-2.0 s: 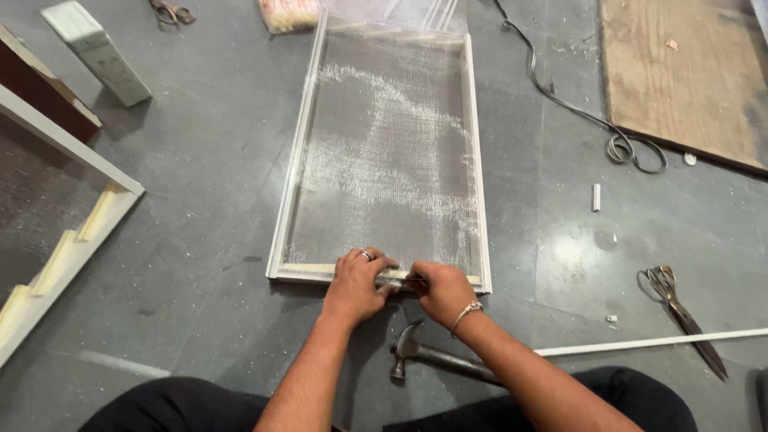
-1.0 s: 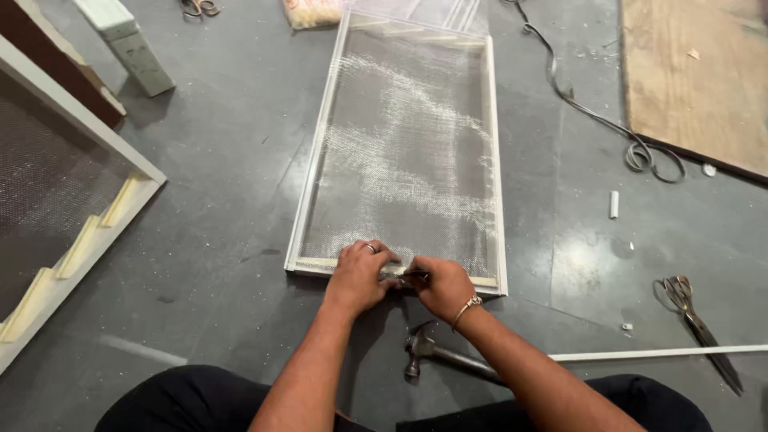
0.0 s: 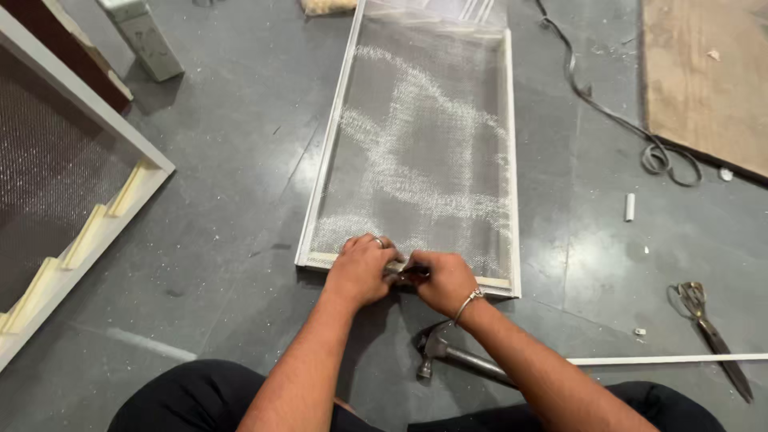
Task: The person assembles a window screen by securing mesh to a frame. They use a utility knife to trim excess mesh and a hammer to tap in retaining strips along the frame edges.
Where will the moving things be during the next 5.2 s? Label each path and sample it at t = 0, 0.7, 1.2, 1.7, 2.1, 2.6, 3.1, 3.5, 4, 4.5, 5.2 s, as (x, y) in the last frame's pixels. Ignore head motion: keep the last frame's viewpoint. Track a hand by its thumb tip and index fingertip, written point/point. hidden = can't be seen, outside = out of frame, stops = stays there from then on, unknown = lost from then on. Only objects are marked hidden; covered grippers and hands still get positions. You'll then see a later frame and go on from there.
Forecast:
blue flat blade tool: (414, 272) (409, 267) (405, 270) (401, 265) (398, 272) (394, 264) (383, 282) (389, 248) (381, 268) (380, 251) (370, 254)
left hand: (391, 279)/(400, 259) (386, 279)/(385, 234) (382, 280)/(382, 234) (380, 279)/(382, 234) (377, 280)/(374, 225) (374, 280)/(370, 227) (362, 280)/(364, 231) (365, 275)/(333, 203) (364, 271)/(310, 209) (357, 269)/(311, 206) (348, 266)/(314, 205)
right hand: (409, 276)/(412, 268) (402, 268)/(404, 262) (400, 274)/(400, 269) (395, 269)/(396, 262) (394, 274)/(396, 270) (387, 270)/(388, 265) (391, 286)/(381, 274) (386, 261)/(389, 253) (376, 277)/(383, 267) (372, 255)/(379, 250) (365, 256)/(367, 251)

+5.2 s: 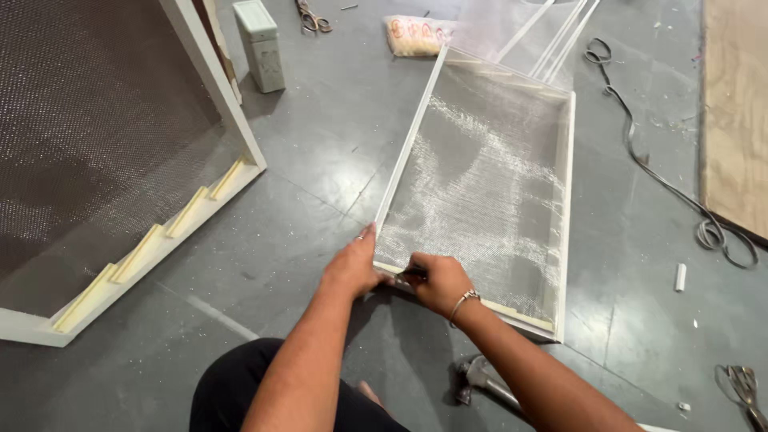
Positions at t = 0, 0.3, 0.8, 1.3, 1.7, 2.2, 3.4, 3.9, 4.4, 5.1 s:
blue flat blade tool: (413, 275) (399, 278) (404, 273) (405, 268) (396, 268) (396, 265) (386, 272) (381, 272) (435, 293) (593, 341)
left hand: (389, 282)/(368, 220) (392, 276)/(373, 217) (380, 277)/(379, 224) (376, 274)/(375, 218) (377, 269)/(378, 221) (370, 274)/(377, 221) (366, 267)/(375, 233) (365, 260)/(370, 241) (378, 263)/(363, 251) (368, 273)/(352, 272)
right hand: (408, 276)/(411, 272) (411, 286)/(405, 276) (400, 275)/(403, 270) (398, 273)/(402, 269) (390, 272)/(400, 269) (389, 268)/(396, 263) (388, 276)/(390, 267) (388, 283)/(388, 271) (424, 288)/(431, 286) (573, 344)/(565, 341)

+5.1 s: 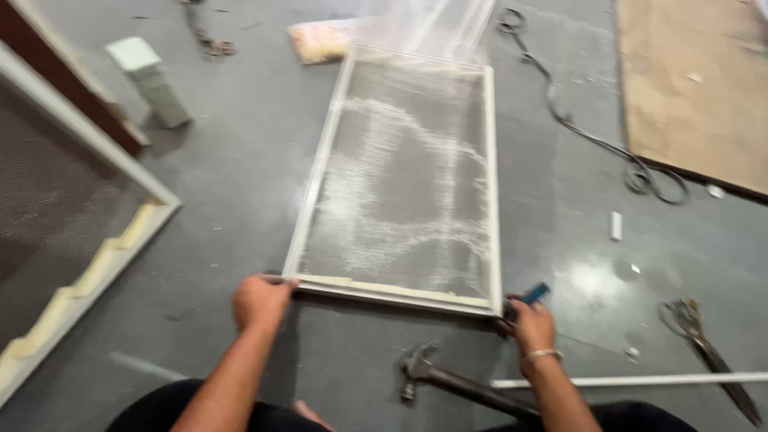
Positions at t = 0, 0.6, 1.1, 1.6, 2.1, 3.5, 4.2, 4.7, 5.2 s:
white window frame with mesh: (406, 178) (404, 181) (423, 184) (428, 184) (412, 186) (406, 190) stops
blue flat blade tool: (534, 294) (513, 289) (540, 288) (549, 292) (543, 294) (522, 308) (494, 320) (490, 318) (483, 315)
left hand: (296, 280)/(283, 283) (291, 279)/(279, 283) (321, 296)/(305, 303) (333, 256)/(321, 260) (325, 261)/(305, 247) (459, 322)/(460, 285) (460, 320)/(460, 284) (459, 316)/(461, 283) (448, 311)/(461, 283)
right hand: (516, 302)/(510, 300) (498, 297)/(497, 293) (528, 298)/(530, 294) (541, 306)/(543, 300) (528, 308)/(522, 304) (510, 311)/(513, 305) (491, 324)/(492, 318) (484, 322)/(485, 317) (478, 322)/(479, 315)

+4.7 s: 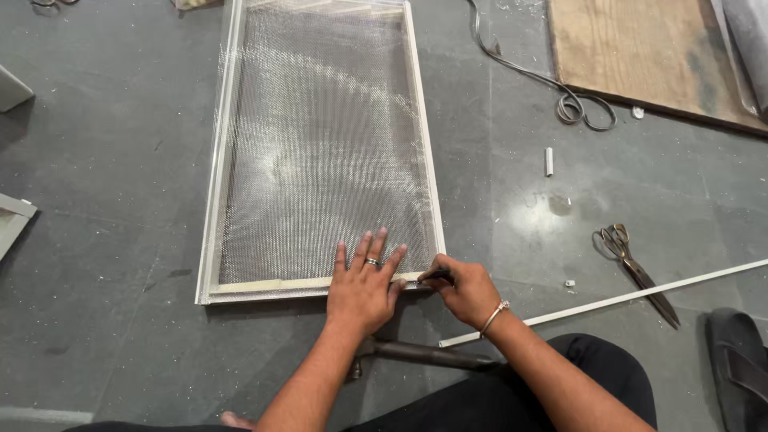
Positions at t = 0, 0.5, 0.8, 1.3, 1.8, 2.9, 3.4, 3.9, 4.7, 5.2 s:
blue flat blade tool: (434, 275) (427, 274) (423, 279) (401, 280) (388, 280) (354, 281) (326, 277) (302, 274) (264, 267) (233, 268)
left hand: (403, 278)/(402, 243) (391, 275)/(401, 243) (380, 284)/(389, 264) (364, 299)/(365, 286) (347, 291)/(353, 286) (307, 292)/(288, 283) (288, 283)/(278, 271) (239, 277)/(223, 258) (224, 269)/(206, 258) (222, 267)/(213, 261)
right hand: (429, 280)/(430, 275) (423, 281)/(424, 274) (417, 280)/(417, 272) (400, 285)/(404, 280) (389, 279)/(386, 275) (348, 282)/(350, 277) (326, 278)/(329, 272) (304, 272)/(307, 268) (265, 267)/(272, 261) (241, 269)/(246, 259)

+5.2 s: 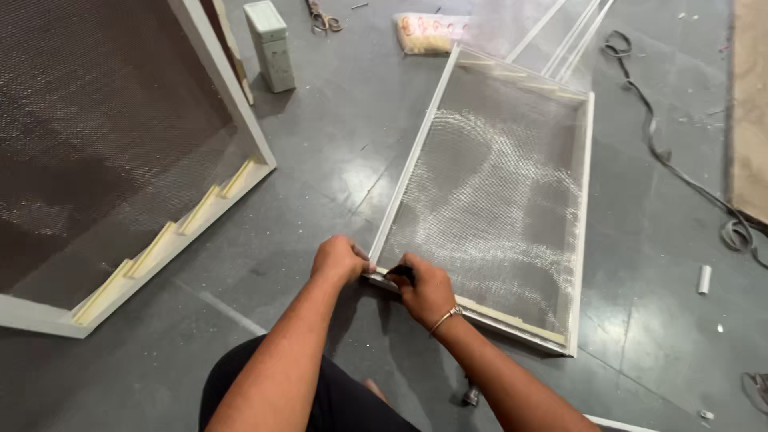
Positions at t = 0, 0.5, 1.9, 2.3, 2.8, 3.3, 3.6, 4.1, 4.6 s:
white window frame with mesh: (494, 194) (499, 195) (491, 198) (501, 201) (488, 201) (480, 215) (476, 202) (473, 207) (471, 209)
blue flat blade tool: (400, 274) (391, 276) (592, 338) (608, 348) (615, 349) (624, 350) stops
left hand: (371, 271)/(364, 263) (365, 265)/(367, 259) (366, 275)/(351, 274) (376, 271)/(354, 262) (365, 272)/(350, 271) (378, 201)/(374, 198) (398, 173)/(388, 157) (354, 209)/(357, 191) (361, 202)/(361, 185)
right hand: (397, 278)/(403, 270) (389, 278)/(396, 275) (557, 335)/(555, 339) (585, 353)/(595, 352) (582, 330)/(586, 328) (583, 237)/(583, 239) (593, 155)/(592, 159) (583, 124)/(586, 137) (579, 139)/(588, 151)

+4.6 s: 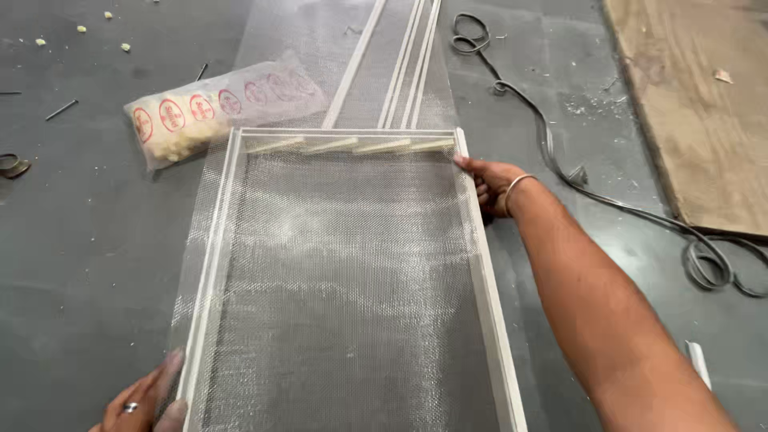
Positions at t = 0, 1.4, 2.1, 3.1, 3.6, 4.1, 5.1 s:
white window frame with mesh: (348, 324) (351, 395) (350, 402) (356, 401) (358, 403) (370, 396) outside
left hand: (176, 393)/(172, 357) (190, 395)/(180, 358) (201, 388)/(184, 355) outside outside outside outside
right hand: (454, 159)/(473, 173) (498, 355)/(531, 380) outside outside outside outside outside

